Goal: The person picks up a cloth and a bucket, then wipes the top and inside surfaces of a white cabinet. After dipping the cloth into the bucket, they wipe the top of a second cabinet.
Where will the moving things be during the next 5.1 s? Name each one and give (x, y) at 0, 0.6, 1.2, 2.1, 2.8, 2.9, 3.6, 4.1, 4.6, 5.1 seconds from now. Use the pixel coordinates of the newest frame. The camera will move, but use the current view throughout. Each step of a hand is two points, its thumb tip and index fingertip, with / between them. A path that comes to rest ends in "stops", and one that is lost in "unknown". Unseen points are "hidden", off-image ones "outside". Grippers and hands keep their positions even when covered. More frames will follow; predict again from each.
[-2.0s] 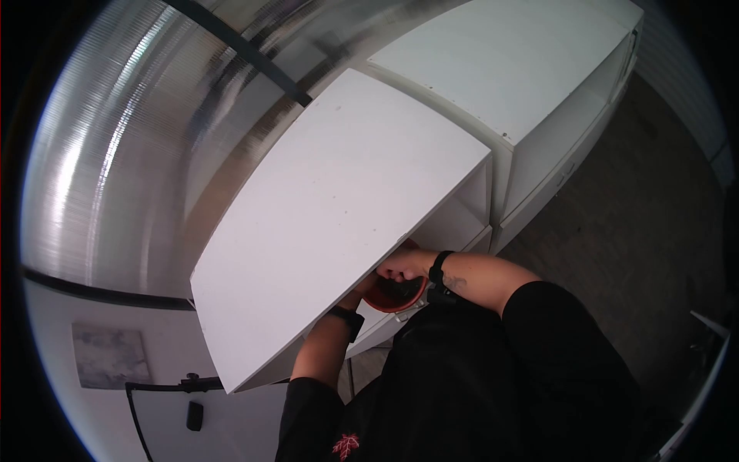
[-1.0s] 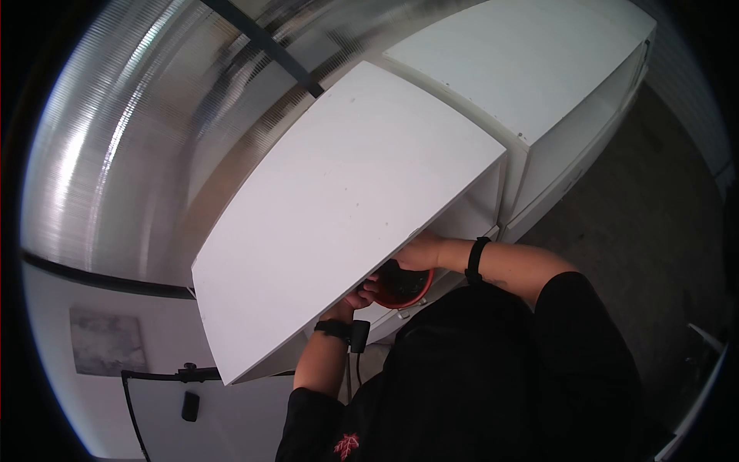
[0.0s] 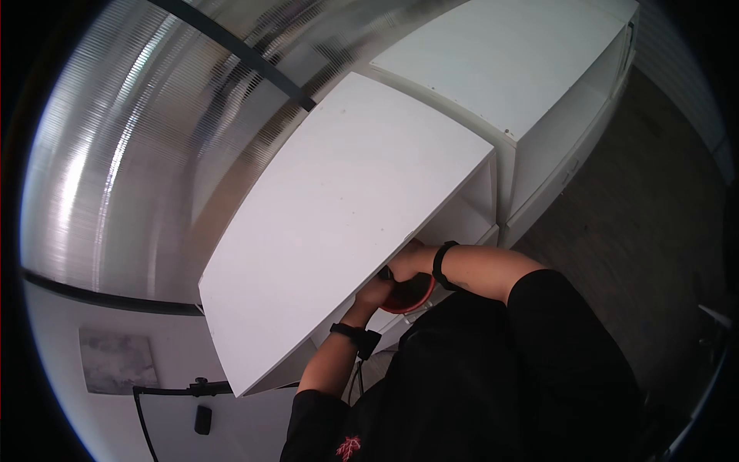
dark grey cloth: (385, 274) (382, 273) (382, 272) (442, 269) (621, 228) (619, 223) (627, 158) (614, 139) (605, 164) (531, 172)
left hand: (390, 275)/(387, 259) (385, 270)/(380, 255) (385, 278)/(379, 262) (431, 288)/(436, 273) (619, 243)/(620, 220) (619, 238)/(618, 215) (632, 170)/(619, 151) (608, 138)/(602, 131) (603, 185)/(592, 181) (578, 298)/(574, 296)
right hand: (392, 270)/(387, 263) (406, 276)/(394, 269) (389, 274)/(373, 258) (459, 267)/(452, 243) (631, 214)/(630, 203) (630, 212)/(630, 205) (634, 170)/(627, 159) (624, 132)/(610, 129) (607, 148)/(595, 150) (556, 179)/(540, 174)

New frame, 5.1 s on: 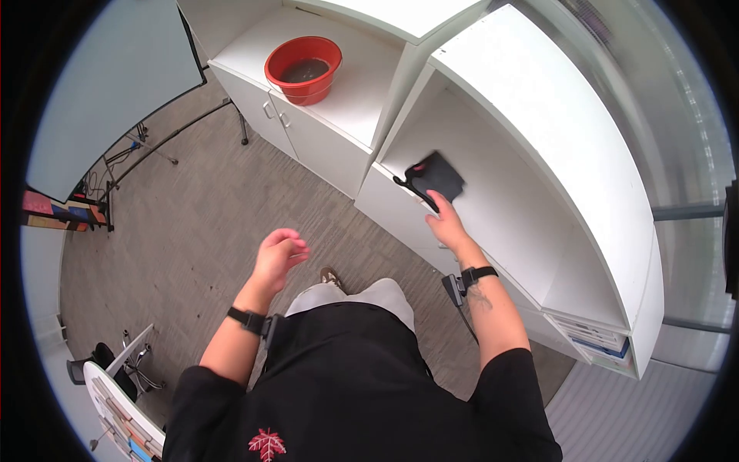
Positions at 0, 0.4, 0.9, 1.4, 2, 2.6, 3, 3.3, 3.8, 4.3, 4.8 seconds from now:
dark grey cloth: (435, 178) (429, 170) hidden hidden (445, 181) (485, 135) (473, 157) (457, 204) (490, 172) (513, 173) (500, 229)
left hand: (295, 242)/(297, 236) (276, 266)/(276, 259) (364, 221)/(366, 210) (397, 215)/(401, 209) (434, 230)/(441, 224) (460, 233)/(463, 227) (453, 247)/(458, 241) (456, 252)/(461, 245) (460, 262)/(464, 257) (483, 256)/(486, 252) (496, 258)/(497, 256)
right hand: (434, 211)/(437, 190) (413, 173)/(424, 157) (434, 146)/(435, 136) (447, 140)/(448, 128) (432, 189)/(438, 168) (473, 136)/(478, 122) (460, 162)/(468, 146) (444, 214)/(449, 192) (478, 182)/(483, 163) (500, 174)/(508, 159) (487, 242)/(490, 222)

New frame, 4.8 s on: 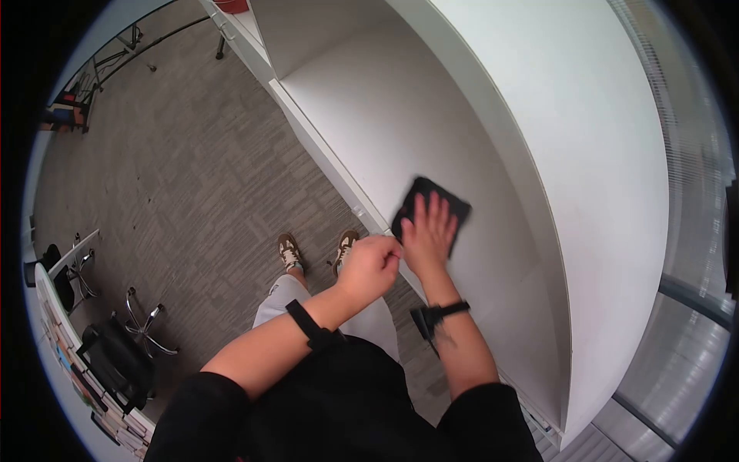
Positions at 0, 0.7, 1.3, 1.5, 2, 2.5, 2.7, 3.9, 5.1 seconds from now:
dark grey cloth: (431, 214) (456, 199) (493, 201) (439, 234) (461, 284) (504, 229) (519, 208) (462, 307) (439, 455)
left hand: (393, 254)/(396, 252) (425, 254)/(427, 252) (412, 274)/(418, 271) (399, 279)/(405, 277) (397, 294)/(402, 293) (424, 303)/(428, 302) (424, 317)/(429, 316) (361, 355)/(370, 360) (385, 450)/(388, 445)
right hand: (403, 227)/(419, 200) (436, 208)/(449, 182) (474, 195)/(495, 182) (417, 240)/(437, 217) (444, 287)/(462, 269) unknown

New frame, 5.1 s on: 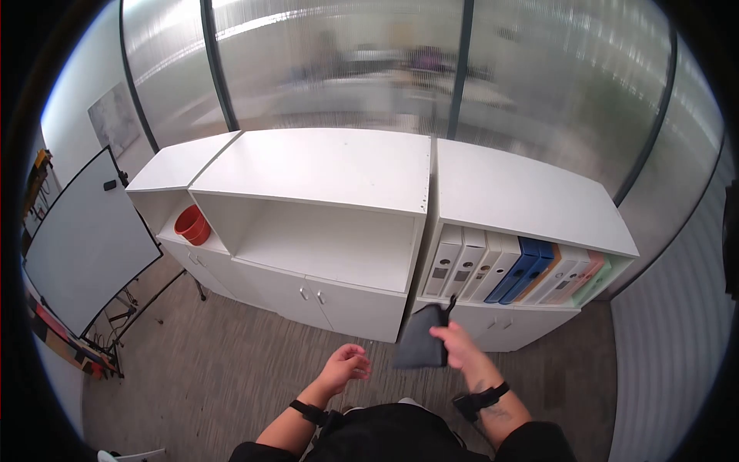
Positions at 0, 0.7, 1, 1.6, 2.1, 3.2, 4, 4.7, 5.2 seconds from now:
dark grey cloth: (421, 340) (403, 191) (411, 188) (413, 143) (404, 165) (391, 142) (341, 184) (347, 163) (364, 139)
left hand: (365, 359)/(364, 355) (277, 338)/(277, 333) (284, 301)/(283, 296) (242, 222)/(241, 219) (217, 185)/(217, 182) (210, 179)/(211, 173) stops
right hand: (432, 328)/(428, 321) (399, 182)/(409, 185) (398, 190)/(408, 176) (407, 142)/(413, 135) (395, 169)/(402, 157) (380, 142)/(391, 135) (330, 189)/(345, 175) (335, 164)/(350, 155) (353, 136)/(365, 131)

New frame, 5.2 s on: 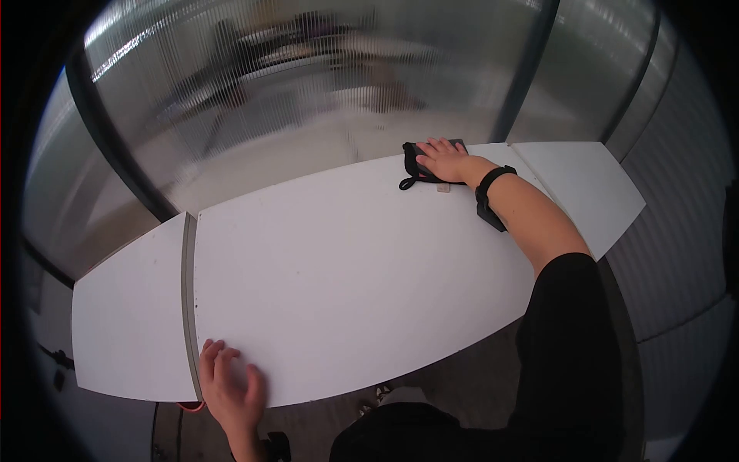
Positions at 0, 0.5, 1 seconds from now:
dark grey cloth: (433, 161) (436, 229) (433, 282)
right hand: (418, 160)/(420, 144) (425, 243)/(421, 209) (422, 301)/(414, 259)

